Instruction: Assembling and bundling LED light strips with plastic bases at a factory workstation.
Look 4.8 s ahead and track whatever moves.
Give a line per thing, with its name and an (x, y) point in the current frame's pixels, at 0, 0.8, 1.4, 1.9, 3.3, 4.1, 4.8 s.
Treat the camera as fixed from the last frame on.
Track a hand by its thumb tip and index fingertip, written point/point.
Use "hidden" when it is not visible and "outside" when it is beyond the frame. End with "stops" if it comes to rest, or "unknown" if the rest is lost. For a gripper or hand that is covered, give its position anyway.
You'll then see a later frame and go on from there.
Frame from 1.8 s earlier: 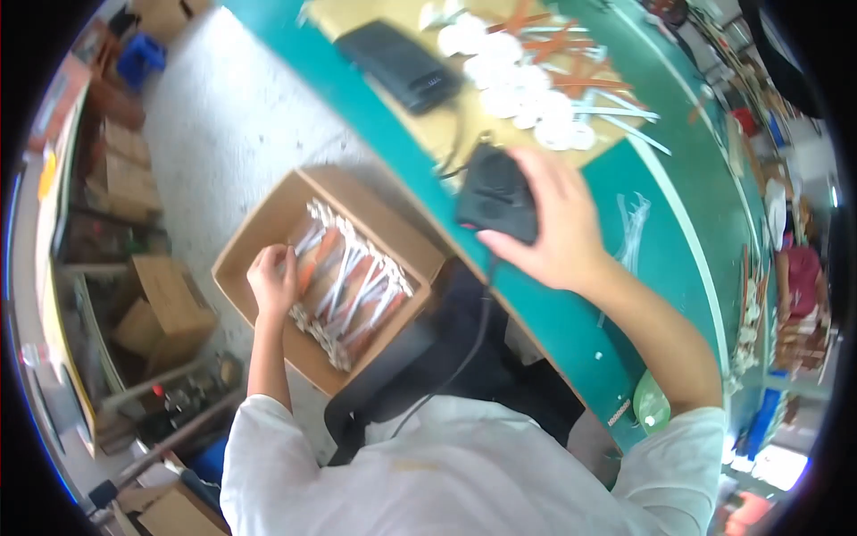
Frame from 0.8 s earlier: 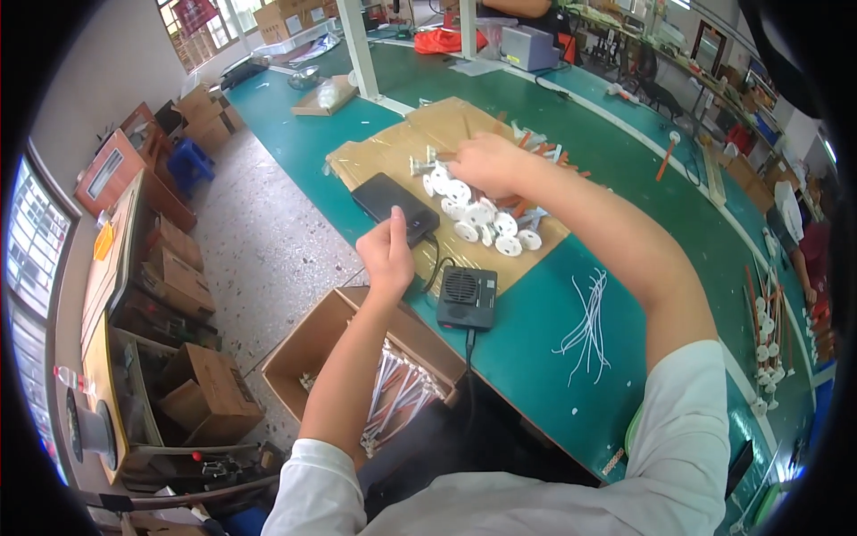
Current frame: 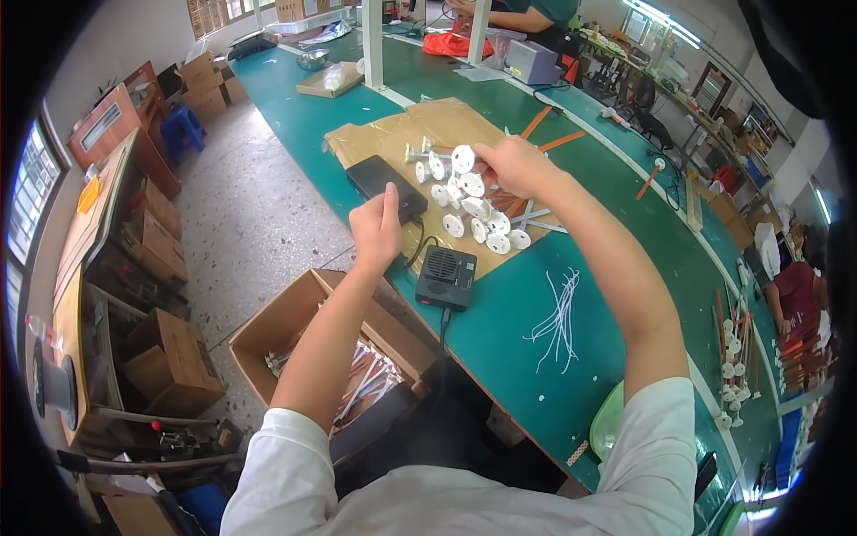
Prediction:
bundle of LED strips with white bases: (509, 163) (529, 191) (558, 155) (682, 234) (693, 222) (726, 296) (734, 299)
small bunch of LED strips with white bases: hidden hidden (539, 214) (539, 214) (539, 214) (540, 212) (566, 191)
left hand: (393, 183)/(385, 218) (383, 182)/(381, 217) (383, 181)/(384, 214) (576, 252)/(553, 216) (722, 199)/(721, 220) (787, 318)/(785, 303) (772, 343)/(779, 309)
right hand: (496, 169)/(489, 162) (514, 206)/(515, 196) (559, 163)/(551, 150) (671, 244)/(675, 250) (828, 209)/(824, 199) (539, 226)/(520, 212) (546, 207)/(544, 188)

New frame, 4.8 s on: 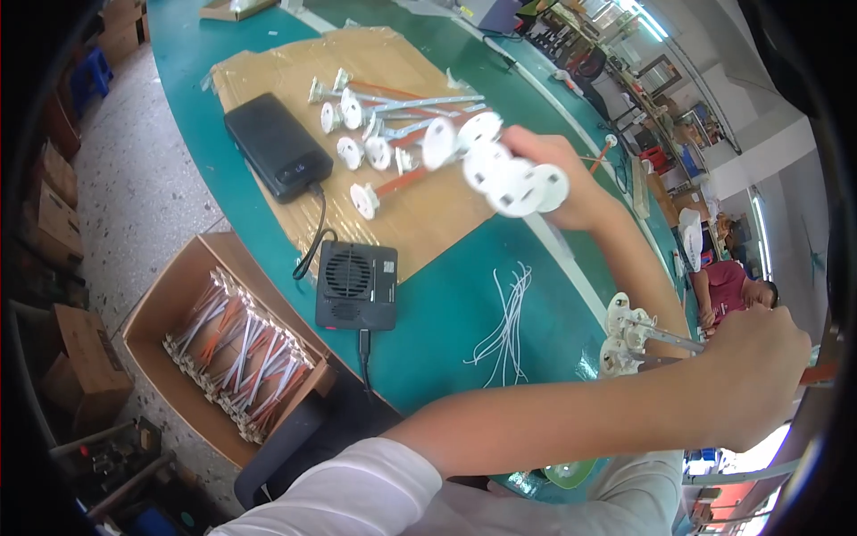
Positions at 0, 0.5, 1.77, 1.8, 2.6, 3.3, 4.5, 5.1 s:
bundle of LED strips with white bases: (723, 355) (738, 400) (677, 262) (679, 263) (648, 295) (648, 289) (681, 350) (669, 325)
small bunch of LED strips with white bases: (522, 167) (616, 117) (675, 278) (667, 278) (636, 314) hidden hidden hidden
single LED strip with white base: hidden hidden hidden hidden hidden hidden (561, 207) (504, 177)
left hand: (748, 406)/(761, 374) (761, 423)/(761, 410) (729, 257)/(705, 261) (728, 268)/(703, 265) (678, 344)/(678, 295) (688, 299)/(674, 299) (548, 209)/(529, 202) (627, 307)/(652, 236)
right hand: (500, 190)/(502, 164) (629, 65)/(620, 72) (664, 304)/(666, 297) (652, 307)/(654, 299) (625, 337)/(626, 335) (618, 347)/(615, 342) (722, 314)/(714, 314) (723, 277)/(718, 271)

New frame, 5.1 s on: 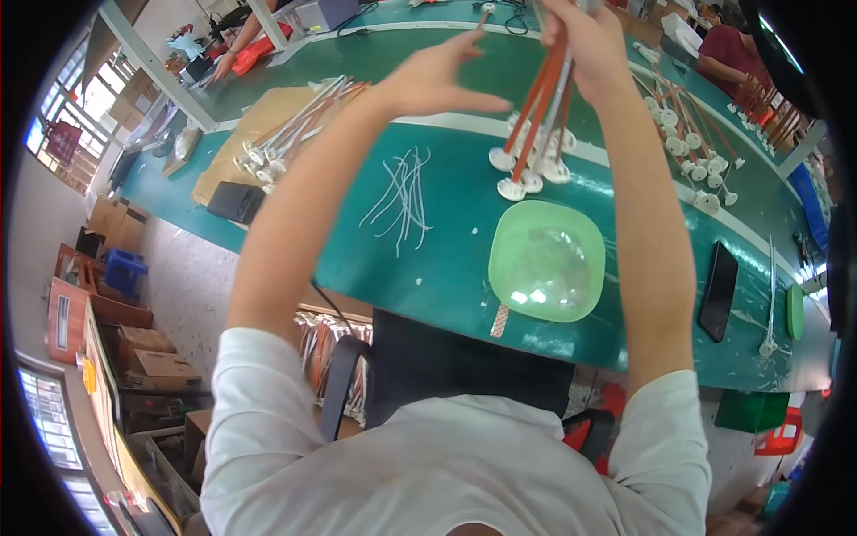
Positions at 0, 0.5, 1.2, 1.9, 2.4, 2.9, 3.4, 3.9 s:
bundle of LED strips with white bases: (554, 80) (521, 62) (513, 64) (575, 74) (571, 76) (564, 80) (568, 73) (573, 78)
single LED strip with white base: (361, 108) (326, 124) stops
left hand: (499, 104)/(479, 37) (566, 9)/(557, 13) outside (584, 101)/(578, 67) (585, 108)/(580, 97) (570, 84)/(571, 104) (570, 74)/(573, 90) (568, 78)/(575, 89)
right hand: outside outside/(504, 3) outside (565, 25)/(555, 37) (552, 49)/(546, 55) (553, 52)/(542, 62) (550, 38)/(546, 40) (551, 35)/(536, 49)

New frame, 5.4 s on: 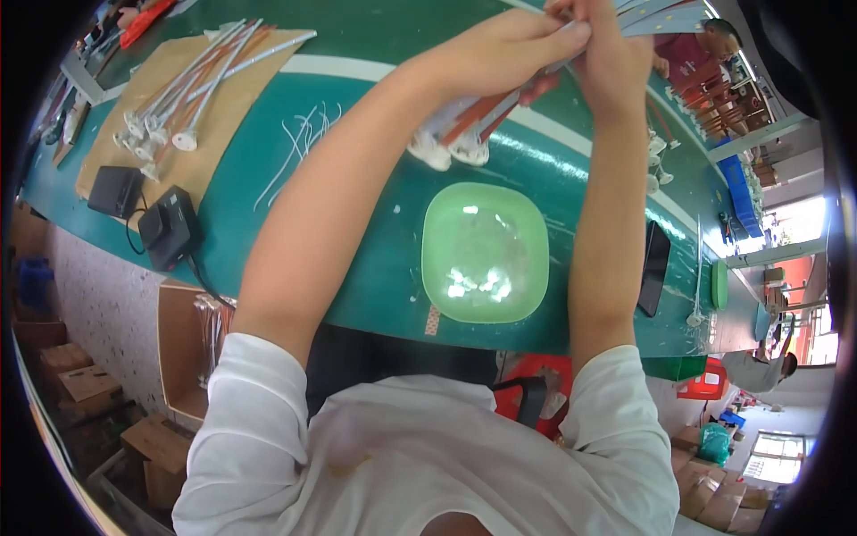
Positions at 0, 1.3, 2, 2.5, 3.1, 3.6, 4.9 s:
bundle of LED strips with white bases: (549, 64) hidden outside outside outside outside outside
white twist tie: hidden (335, 162) outside outside outside outside (587, 17)
right hand: outside/(575, 5) (349, 112)/(348, 110) (684, 22)/(692, 14) (655, 34)/(668, 20) (631, 17)/outside outside (554, 1)/outside

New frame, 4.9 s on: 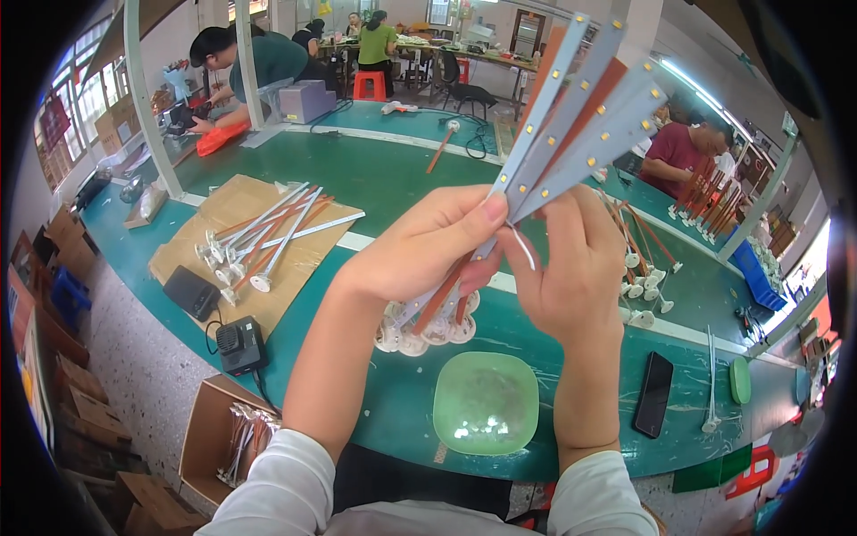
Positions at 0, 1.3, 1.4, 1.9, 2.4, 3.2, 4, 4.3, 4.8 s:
bundle of LED strips with white bases: (498, 214) (494, 201) (491, 205) (475, 187) (490, 200) (475, 198) (460, 196) (481, 207) (489, 247)
white twist tie: (517, 239) (509, 212) (515, 223) (499, 203) (515, 217) (497, 213) (485, 212) (493, 208) hidden
left hand: (499, 187)/(509, 237) (500, 185)/(510, 223) (498, 192)/(501, 225) (481, 171)/(486, 182) (496, 183)/(499, 187) (481, 177)/(502, 171) (470, 160)/(488, 147) (480, 167)/(517, 167) (524, 142)/(560, 213)
right hand: (499, 229)/(521, 218) (515, 220)/(534, 208) (511, 222)/(545, 205) (542, 200)/(540, 175) (519, 216)/(539, 190) (509, 212)/(534, 193) (491, 223)/(512, 203) (497, 219)/(516, 170) (556, 177)/(568, 159)

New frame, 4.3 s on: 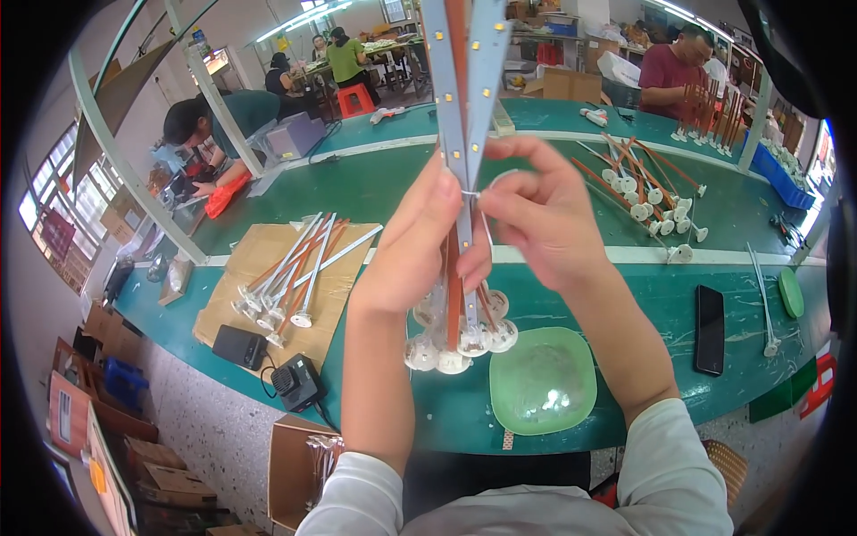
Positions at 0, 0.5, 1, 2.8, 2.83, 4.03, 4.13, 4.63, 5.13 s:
black vented device with cable: (299, 383) (299, 383) (301, 389) hidden hidden (326, 362) (318, 382) (312, 370) (316, 364)
bundle of LED strips with white bases: (463, 198) (478, 235) (190, 423) (402, 492) (403, 491) (410, 486) (411, 489) (404, 486) (411, 489)
left hand: (444, 164)/(490, 147) (469, 127)/(533, 182) (111, 388)/(125, 377) (414, 483)/(395, 485) (419, 486)/(397, 482) (427, 477)/(402, 470) (426, 488)/(405, 481) (419, 462)/(397, 461) (427, 461)/(411, 455)
right hand: (485, 204)/(491, 149) (529, 144)/(537, 121) (315, 400)/(273, 359) unknown

